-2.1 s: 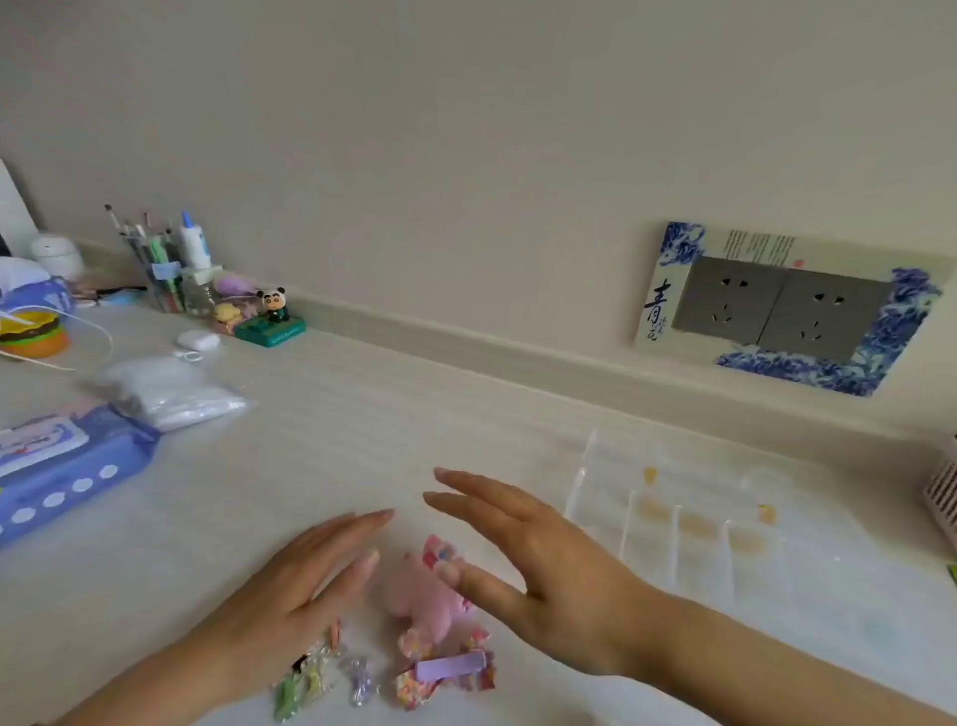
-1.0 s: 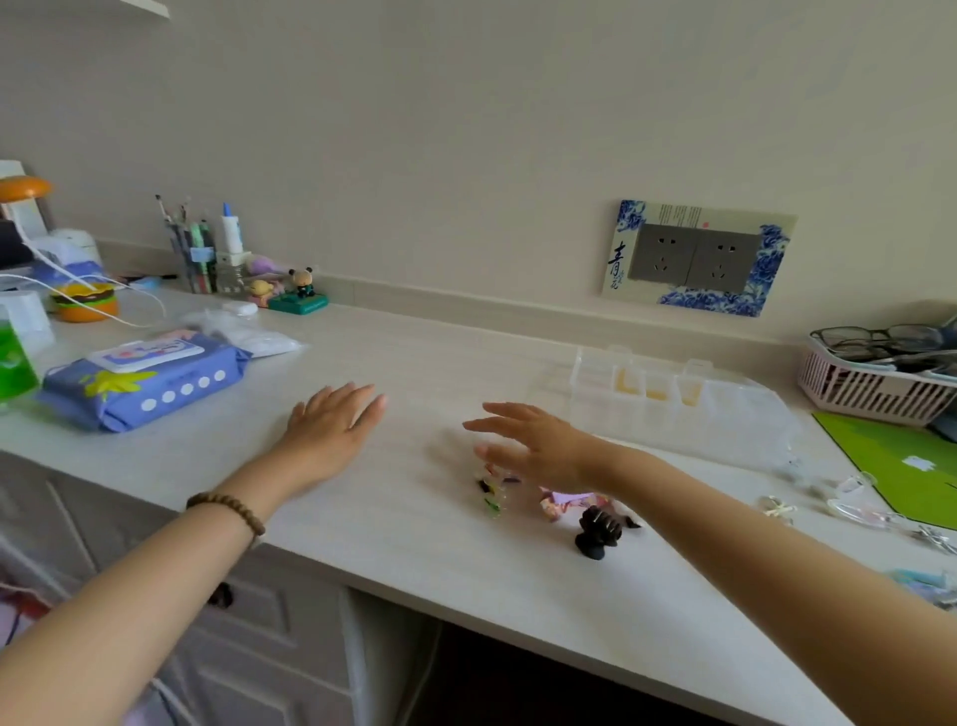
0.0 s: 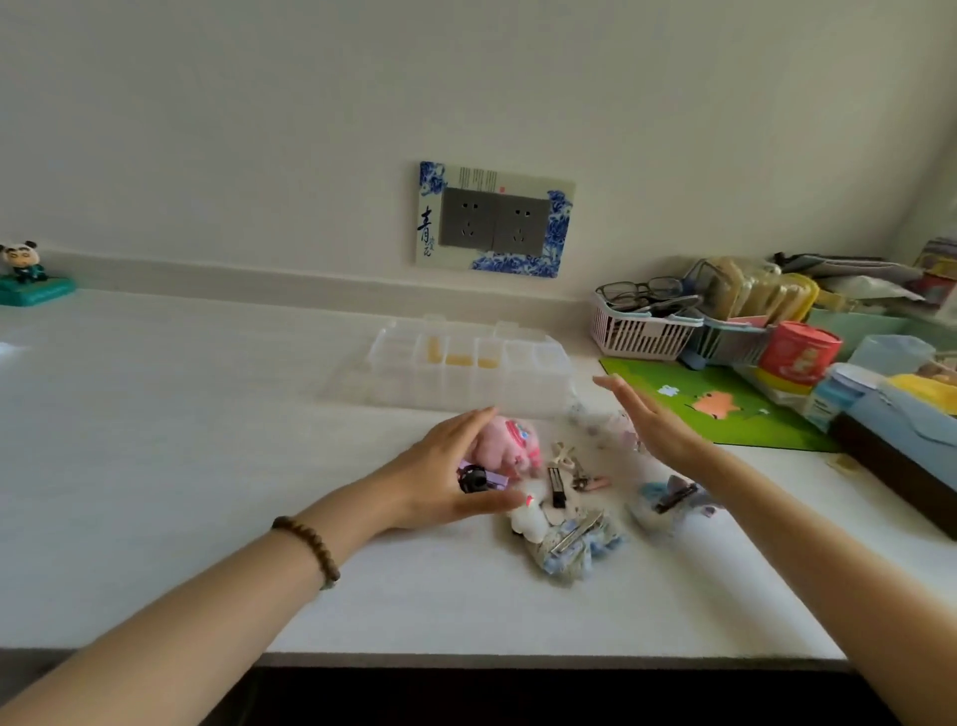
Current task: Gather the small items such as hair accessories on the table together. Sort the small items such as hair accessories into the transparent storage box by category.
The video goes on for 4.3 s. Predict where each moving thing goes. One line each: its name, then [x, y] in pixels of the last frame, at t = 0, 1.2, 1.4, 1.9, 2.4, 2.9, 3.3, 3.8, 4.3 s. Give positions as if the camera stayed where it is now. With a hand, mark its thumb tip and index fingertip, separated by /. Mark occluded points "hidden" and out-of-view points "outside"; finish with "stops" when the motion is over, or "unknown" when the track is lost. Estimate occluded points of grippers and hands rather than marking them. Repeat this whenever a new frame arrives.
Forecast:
pink plush hair clip: [505, 446] [528, 448] [512, 449] [505, 445] [500, 436] [486, 441] stops
blue plaid lace bow clip: [670, 503] [637, 550] [609, 569] [548, 523] [565, 536] [557, 543] stops
blue plaid lace bow clip: [576, 543] [576, 543] [576, 543] [498, 532] [508, 531] [489, 544] stops
purple clip with orange patterned bow: [490, 479] [510, 475] [501, 473] [478, 468] [473, 457] [451, 460] stops
white fluffy hair clip: [528, 512] [531, 515] [501, 522] [483, 498] [486, 489] [469, 501] stops
black claw clip: [473, 479] [514, 482] [500, 490] [460, 489] [461, 474] [433, 474] stops
left hand: [530, 497]/[501, 407] [554, 493]/[534, 411] [548, 501]/[523, 408] [506, 562]/[497, 416] [510, 541]/[501, 406] [476, 400]/[464, 341] [460, 369]/[452, 347] [485, 378]/[496, 359] [480, 384]/[495, 372]
right hand: [610, 378]/[588, 376] [624, 423]/[602, 429] [549, 436]/[557, 416] [512, 533]/[517, 452] [528, 457]/[528, 424] [528, 412]/[506, 405] [557, 363]/[528, 357] [570, 371]/[552, 362] [547, 502]/[543, 489]

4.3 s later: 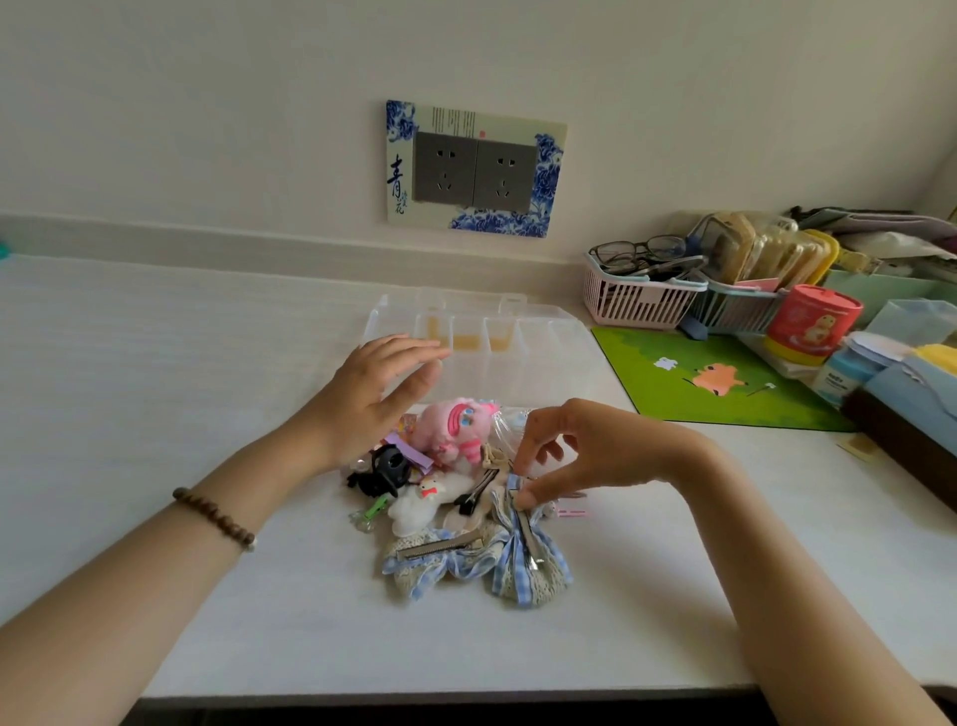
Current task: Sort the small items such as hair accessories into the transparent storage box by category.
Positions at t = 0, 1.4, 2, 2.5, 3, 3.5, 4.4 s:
pink plush hair clip: [455, 430] [455, 430] [455, 430] [444, 419] [442, 423] [407, 312] [364, 333]
blue plaid lace bow clip: [528, 549] [435, 331] [440, 341] stops
left hand: [434, 365]/[461, 348] [391, 330]/[421, 326] [422, 357]/[431, 330] [454, 432]/[460, 379] [450, 421]/[455, 390] [406, 316]/[411, 287] [378, 341]/[390, 318]
right hand: [515, 502]/[513, 485] [429, 285]/[436, 342] [457, 409]/[459, 393] [464, 433]/[470, 376] [461, 424]/[465, 369] [448, 320]/[461, 283] [401, 281]/[399, 319]

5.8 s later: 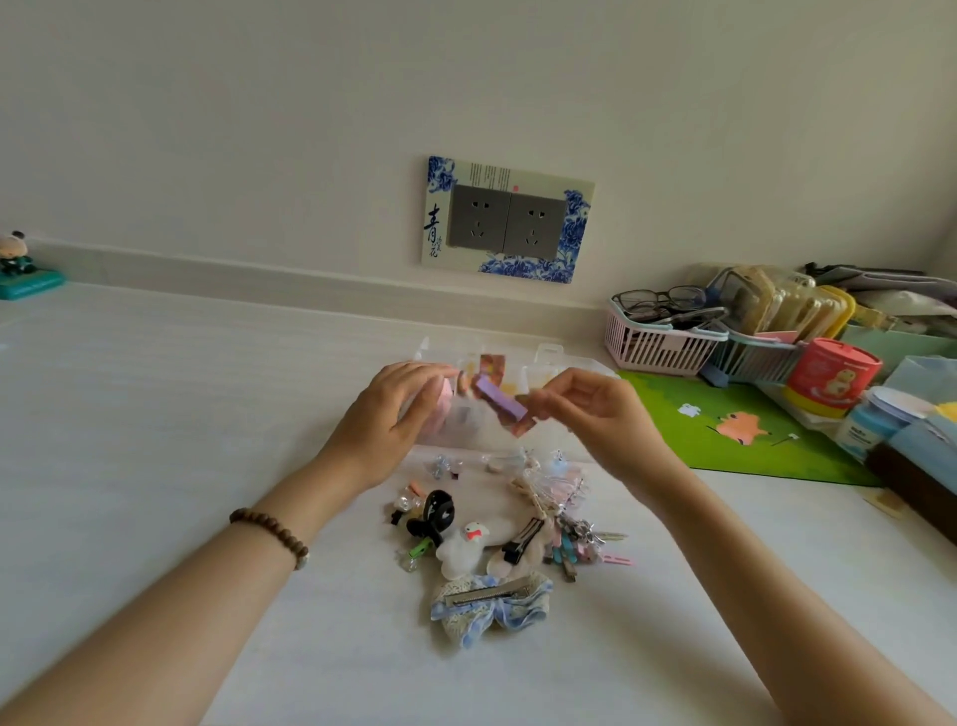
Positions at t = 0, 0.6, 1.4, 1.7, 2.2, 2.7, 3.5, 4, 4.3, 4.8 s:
purple clip with orange patterned bow: [499, 397] [500, 419] [500, 419] [500, 419] [500, 419] hidden hidden hidden hidden hidden
white fluffy hair clip: [467, 546] [467, 546] [462, 550] [472, 473] [531, 370] [507, 392] stops
cream plush clip with black clasp: [520, 543] [520, 543] [520, 543] [520, 543] [520, 543] [520, 543] [520, 543] [520, 543] [503, 547] [539, 360]
left hand: [441, 382]/[461, 369] [455, 392]/[471, 381] [452, 391]/[468, 386] [454, 390]/[469, 384] [452, 385]/[469, 381] [453, 387]/[469, 384] [454, 387]/[468, 382] [489, 415]/[501, 406] [490, 427]/[498, 438] [465, 403]/[478, 378]
right hand: [529, 397]/[532, 411] [522, 372]/[521, 383] [473, 544]/[470, 522] [492, 496]/[502, 466] [521, 356]/[545, 367] [522, 355]/[516, 385] [509, 369]/[498, 396] [540, 546]/[515, 522] [509, 556]/[508, 526] [539, 357]/[537, 336]

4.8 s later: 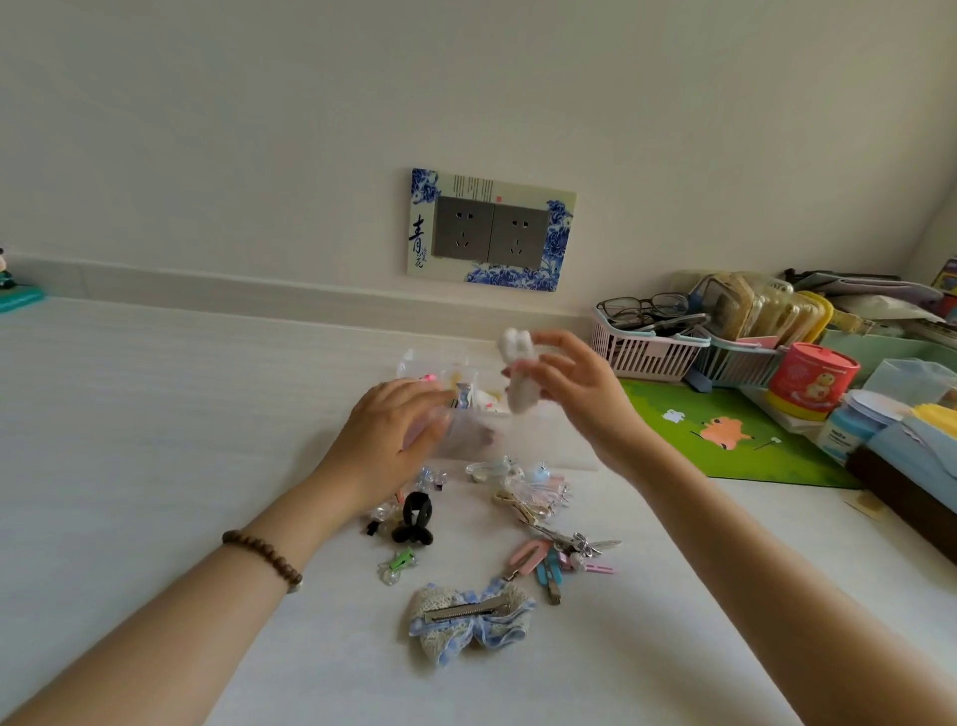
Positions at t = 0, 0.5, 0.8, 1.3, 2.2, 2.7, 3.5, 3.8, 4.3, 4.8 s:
blue plaid lace bow clip: [471, 620] [471, 620] [471, 620] [467, 617] [460, 368] [453, 380] [428, 382] stops
cream plush clip with black clasp: [519, 370] [492, 395] [483, 397] [493, 396] stops
translucent pink hair clip: [544, 488] [544, 488] [544, 488] [544, 488] [544, 488] [544, 488] [544, 488] [538, 483] [545, 410] hidden
left hand: [446, 414]/[461, 388] [453, 421]/[460, 389] [452, 420]/[461, 390] [452, 419]/[462, 394] [442, 387]/[437, 389] [448, 402]/[454, 380] [489, 420]/[474, 379] [484, 415]/[472, 385] [489, 418]/[493, 392] [483, 416]/[491, 381]
right hand: [519, 367]/[517, 346] [491, 370]/[490, 362] [484, 395]/[483, 403] [498, 631]/[484, 580] [475, 354]/[476, 352] [460, 361]/[464, 370] [535, 471]/[526, 459] [548, 486]/[540, 469] [555, 414]/[571, 394] [529, 375]/[519, 368]

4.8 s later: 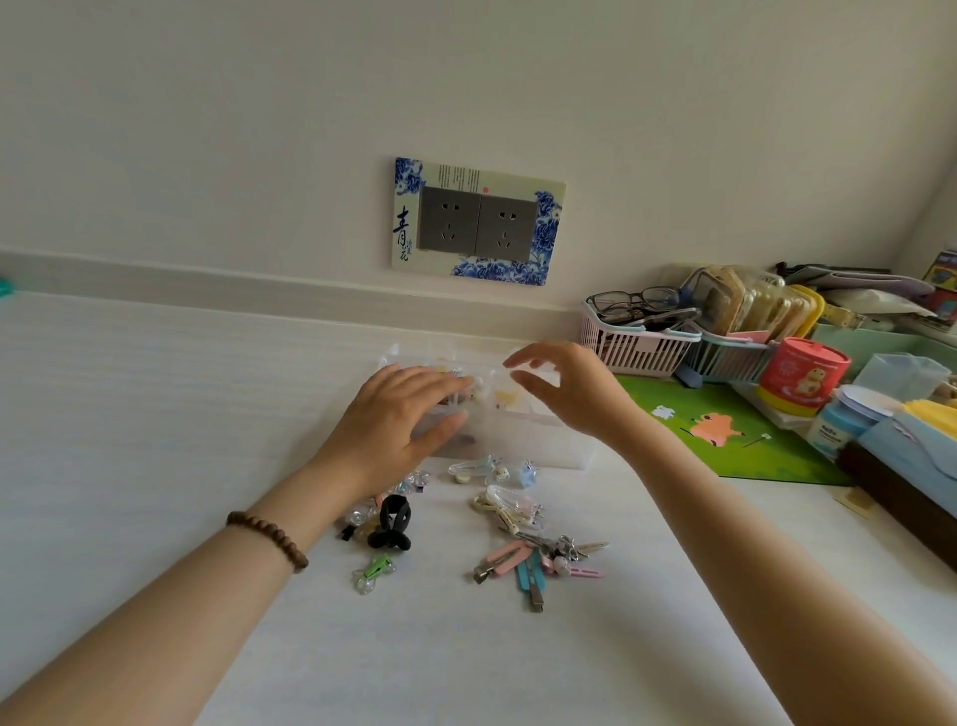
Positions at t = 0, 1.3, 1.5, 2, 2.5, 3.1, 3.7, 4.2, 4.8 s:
translucent pink hair clip: [520, 507] [503, 400] [482, 376] hidden hidden hidden hidden hidden hidden
clear clip with blue star: [519, 475] [519, 475] [519, 475] [519, 475] [480, 469] [465, 370] hidden hidden hidden
clear clip with blue and white charms: [476, 470] [476, 470] [476, 470] [476, 470] [476, 470] [505, 479] [513, 451] [481, 379] [481, 393]
left hand: [464, 415]/[474, 379] [436, 404]/[449, 408] [437, 404]/[451, 410] [469, 458]/[472, 440] [478, 476]/[479, 454] [468, 349]/[471, 336] [436, 375]/[439, 369] [433, 390]/[435, 368] [431, 391]/[435, 373]
right hand: [514, 372]/[504, 364] [518, 386]/[535, 370] [489, 359]/[498, 345] [534, 449]/[528, 441] [516, 487]/[510, 467] [509, 487]/[507, 471] [512, 467]/[520, 441] [474, 368]/[474, 363] [486, 498]/[472, 477]

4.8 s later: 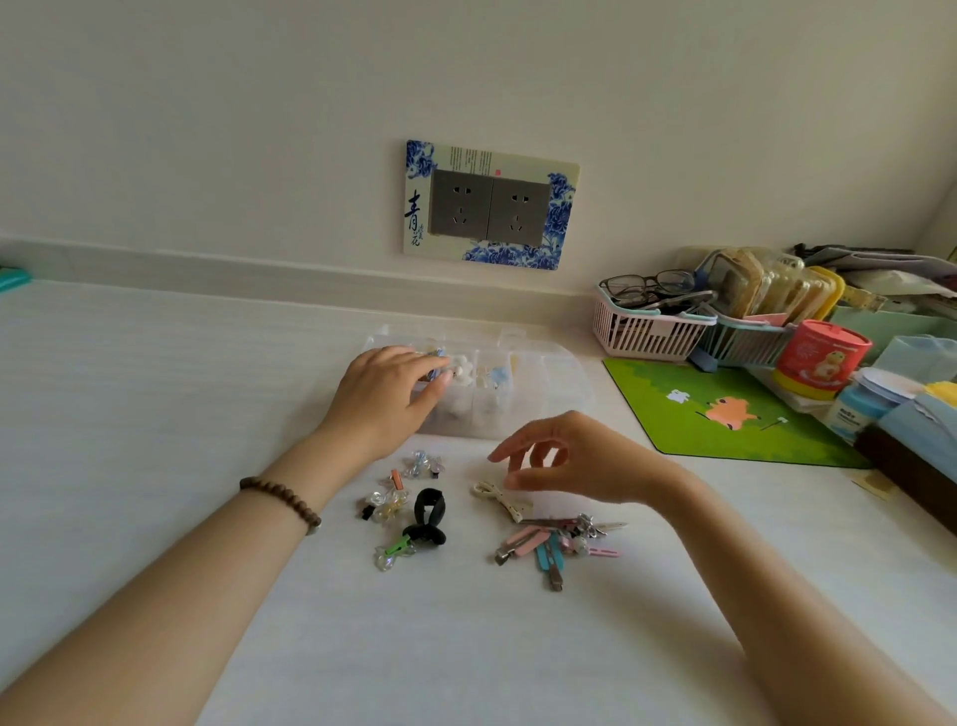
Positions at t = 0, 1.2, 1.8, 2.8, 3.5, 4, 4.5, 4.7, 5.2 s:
black claw clip: [426, 516] [426, 516] [426, 516] [427, 515] [559, 362] [528, 408] stops
cream cord bow clip: [501, 498] [516, 353] [480, 368] [487, 374] stops
small clip with bluish clear beads: [423, 466] [423, 466] [423, 466] [423, 466] [477, 480] [492, 468] [492, 468] [494, 468] [517, 463]
left hand: [448, 373]/[450, 357] [449, 373]/[450, 358] [447, 373]/[452, 358] [399, 459]/[418, 433] [525, 535]/[506, 441] [488, 372]/[487, 342] [470, 398]/[473, 368] stops
right hand: [504, 480]/[489, 460] [515, 324]/[521, 316] [493, 352]/[492, 374] [420, 531]/[417, 489] [558, 370]/[558, 345] [532, 374]/[528, 354] [491, 469]/[483, 437] [487, 479]/[492, 459] [514, 470]/[502, 433]

